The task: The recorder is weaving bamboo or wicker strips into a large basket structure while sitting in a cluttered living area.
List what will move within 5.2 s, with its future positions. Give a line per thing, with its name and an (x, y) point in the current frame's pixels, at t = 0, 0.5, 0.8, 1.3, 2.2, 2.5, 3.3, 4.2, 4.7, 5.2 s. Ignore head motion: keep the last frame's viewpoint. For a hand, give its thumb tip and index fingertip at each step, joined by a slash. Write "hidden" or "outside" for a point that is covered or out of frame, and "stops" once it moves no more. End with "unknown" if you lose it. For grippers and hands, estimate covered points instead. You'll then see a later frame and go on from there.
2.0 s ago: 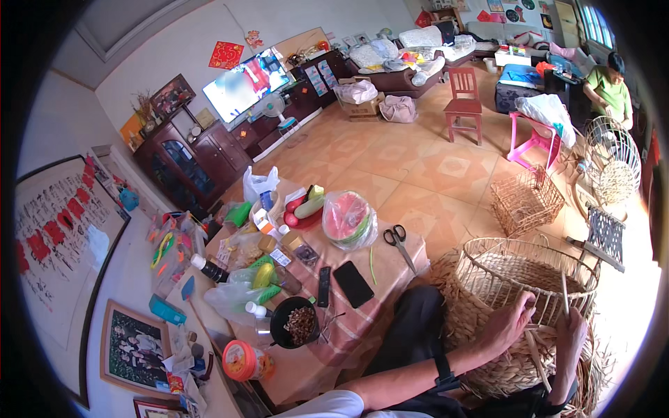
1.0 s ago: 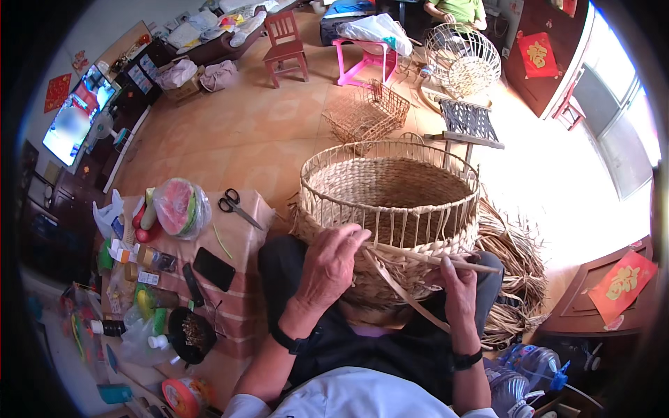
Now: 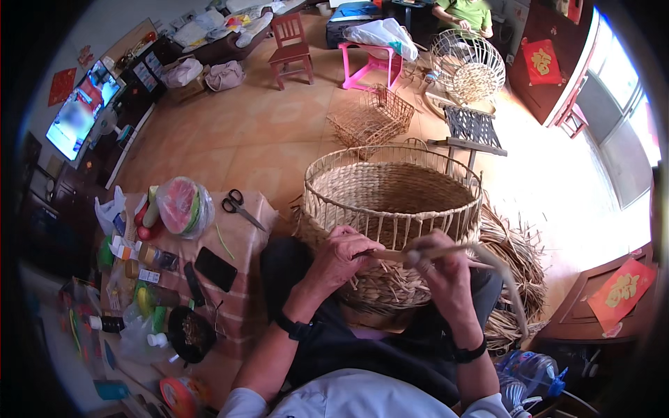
short dried reed strip: (460, 261) hidden hidden hidden hidden hidden (422, 282) (390, 281) (432, 231) (412, 233)
long dried reed strip: (460, 251) (453, 259) (409, 295) (368, 227) (382, 221) (406, 241) (469, 275) (466, 270) (486, 269) (492, 274)
left hand: (374, 262)/(381, 245) (384, 283)/(389, 240) (391, 277)/(392, 248) (388, 274)/(393, 246) (386, 259)/(392, 245) (391, 261)/(398, 244) (396, 254)/(406, 245) (388, 249)/(397, 241) (406, 267)/(406, 229) (394, 265)/(405, 251)
right hand: (409, 258)/(410, 247) (402, 233)/(400, 224) (403, 242)/(403, 239) (419, 250)/(425, 238) (415, 269)/(429, 275) (437, 273)/(438, 279) (492, 270)/(482, 269) (401, 307)/(404, 302) (446, 235)/(443, 222) (420, 237)/(416, 226)

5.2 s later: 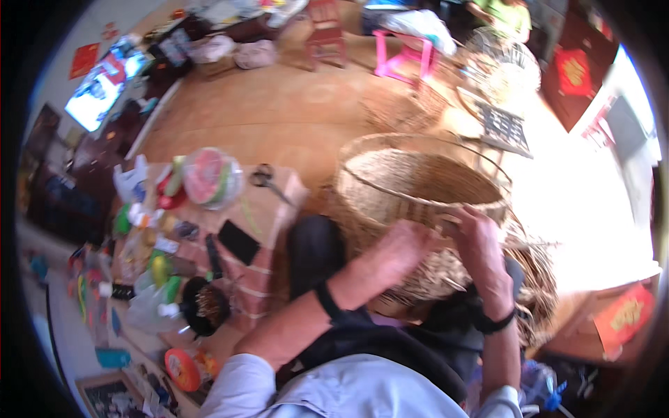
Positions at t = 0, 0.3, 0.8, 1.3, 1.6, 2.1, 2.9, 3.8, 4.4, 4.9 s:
large woven basket: (420, 214) (425, 217) (428, 211) (440, 223) (454, 217) (449, 216) (448, 215) (443, 215) (423, 203) (423, 207)
short dried reed strip: (444, 222) (427, 220) (452, 239) (469, 253) (458, 251) (433, 253) (420, 255) (473, 253) hidden hidden
long dried reed strip: (515, 272) (518, 275) (468, 295) (467, 295) (464, 296) (447, 304) (438, 307) (480, 290) hidden hidden
pale dried reed strip: hidden hidden hidden hidden hidden hidden (472, 303) (541, 275) (455, 243) (477, 272)
left hand: (422, 252)/(434, 240) (408, 246)/(422, 239) (402, 249)/(433, 234) (416, 234)/(425, 223) (408, 229)/(412, 218) (396, 224)/(395, 217) (392, 225)/(390, 218) (410, 232)/(422, 223) (437, 236)/(441, 226) (436, 232)/(438, 222)
right hand: (452, 227)/(449, 215) (436, 230)/(436, 221) (460, 258)/(467, 253) (534, 280)/(530, 280) (535, 320)/(533, 319) (472, 321)/(473, 321) (475, 309)/(476, 311) (533, 286)/(538, 271) (461, 250)/(462, 238) (449, 239)/(454, 236)

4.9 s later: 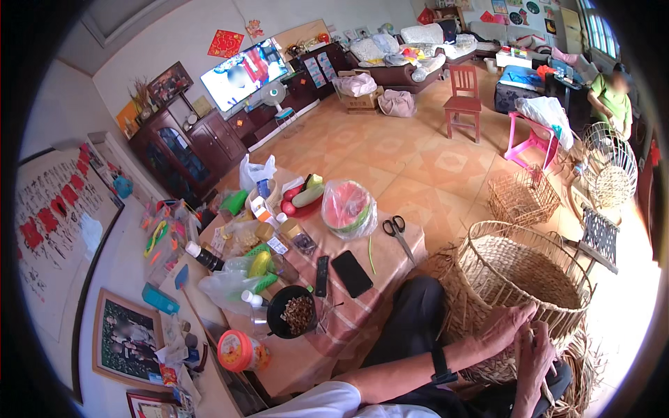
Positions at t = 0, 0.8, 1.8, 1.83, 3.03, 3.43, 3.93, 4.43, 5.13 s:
long dried reed strip: hidden (518, 371) (512, 360) (513, 360) (592, 290) (545, 325) (529, 317) (514, 309) (540, 344)
pale dried reed strip: (538, 366) (548, 357) (545, 353) (545, 353) hidden hidden hidden hidden (527, 370)
left hand: (522, 323)/(527, 314) (512, 331)/(519, 327) (518, 328)/(527, 323) (518, 328)/(527, 323) (516, 349)/(530, 320) (523, 344)/(527, 323) (510, 345)/(521, 326) (508, 343)/(520, 332) (509, 351)/(525, 331)
right hand: (528, 332)/(533, 330) (540, 358)/(547, 348) (508, 382)/(512, 383) (510, 384)/(513, 386) (550, 311)/(551, 308) (545, 323)/(549, 319) (533, 332)/(535, 325) (535, 335)/(541, 325) (556, 371)/(559, 367)

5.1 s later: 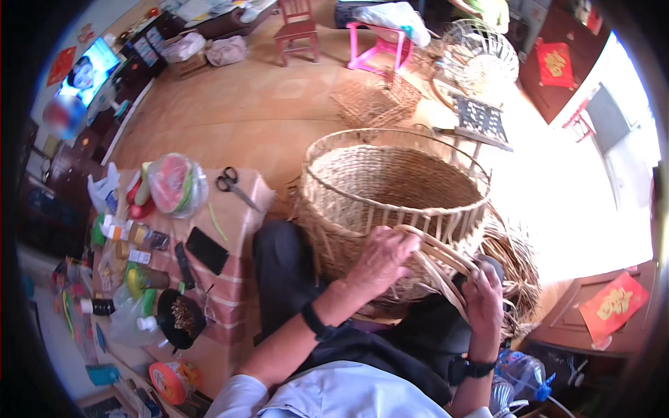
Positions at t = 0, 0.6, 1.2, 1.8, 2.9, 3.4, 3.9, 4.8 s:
long dried reed strip: (444, 251) (486, 260) (474, 247) hidden hidden hidden hidden hidden
pale dried reed strip: (441, 284) (452, 292) (442, 297) (494, 210) (364, 254) (366, 232) (362, 227) (415, 222)
left hand: (409, 269)/(417, 243) (408, 261)/(424, 239) (418, 253)/(422, 241) (428, 260)/(433, 228) (420, 259)/(427, 235) (428, 264)/(433, 234) (435, 253)/(430, 229) (438, 239)/(431, 238)
right hand: (480, 273)/(482, 267) (501, 264)/(488, 260) (443, 297)/(453, 289) (450, 224)/(454, 213) (437, 233)/(438, 219) (462, 239)/(466, 234) (454, 234)/(459, 244) (471, 221)/(468, 224)

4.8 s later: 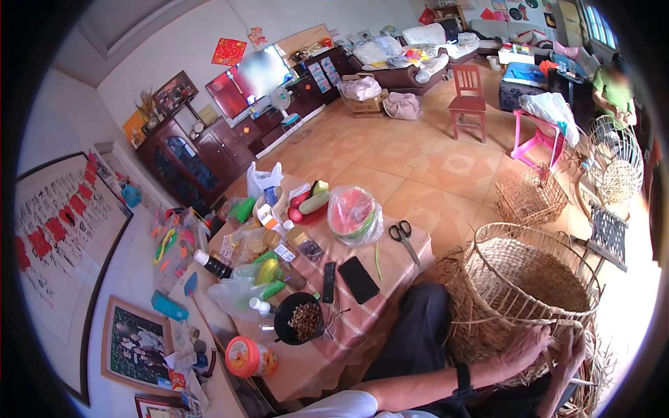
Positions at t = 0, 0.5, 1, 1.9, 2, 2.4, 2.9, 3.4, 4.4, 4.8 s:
long dried reed strip: hidden (543, 362) (538, 363) (529, 365) (530, 363) (517, 349) (582, 321) (568, 269) (537, 299) (550, 322)
pale dried reed strip: (533, 320) (560, 308) (534, 306) (558, 342) (557, 345) (554, 349) hidden hidden hidden (533, 359)
left hand: (545, 339)/(541, 337) (531, 326)/(527, 321) (514, 321)/(517, 308) (519, 314)/(527, 310) (520, 313)/(527, 307) (514, 312)/(526, 307) (523, 322)/(528, 312) (516, 330)/(530, 304) (517, 328)/(529, 311) (512, 315)/(526, 309)
right hand: (574, 330)/(571, 333) (563, 314)/(558, 329) (541, 325)/(542, 324) (601, 367)/(603, 352) (597, 368)/(597, 357) (518, 387)/(514, 391) (552, 312)/(554, 305) (542, 290)/(546, 284) (549, 325)/(556, 321) (569, 343)/(574, 335)

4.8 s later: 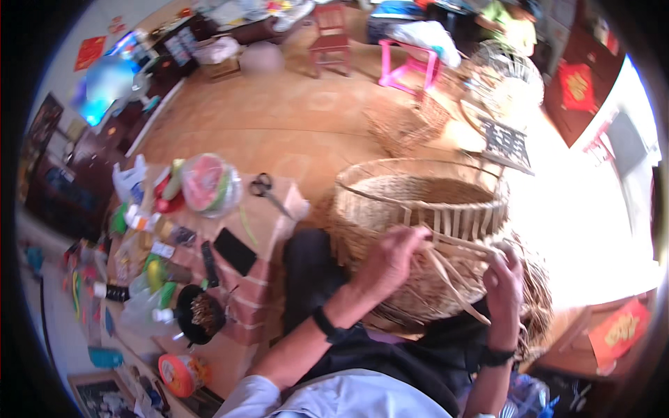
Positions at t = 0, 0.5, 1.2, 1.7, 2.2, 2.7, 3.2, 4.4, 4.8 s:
large woven basket: (420, 235) (423, 236) (424, 239) (425, 248) (450, 248) (449, 242) (449, 241) (420, 235) (422, 237)
long dried reed strip: (460, 243) (483, 255) (490, 266) (461, 258) (470, 259) (450, 253) (470, 265) hidden hidden
pale dried reed strip: (455, 287) (458, 292) (454, 275) (456, 285) (458, 294) (444, 297) (462, 299) (456, 279) (447, 276)
dried reed strip: hidden hidden hidden hidden hidden (464, 329) (505, 323) (459, 253) (448, 252)
left hand: (410, 246)/(425, 236) (423, 246)/(433, 235) (426, 242)/(433, 234) (408, 245)/(429, 234) (402, 226)/(403, 215) (401, 223)/(399, 209) (413, 235)/(412, 223) (422, 233)/(424, 230) (428, 238)/(426, 223)
right hand: (493, 260)/(495, 250) (515, 249)/(504, 252) (458, 290)/(471, 275) (478, 293)/(481, 292) (503, 340)/(500, 344) (459, 338)/(463, 331) (502, 331)/(502, 336) (473, 262)/(476, 256) (463, 268)/(464, 259)

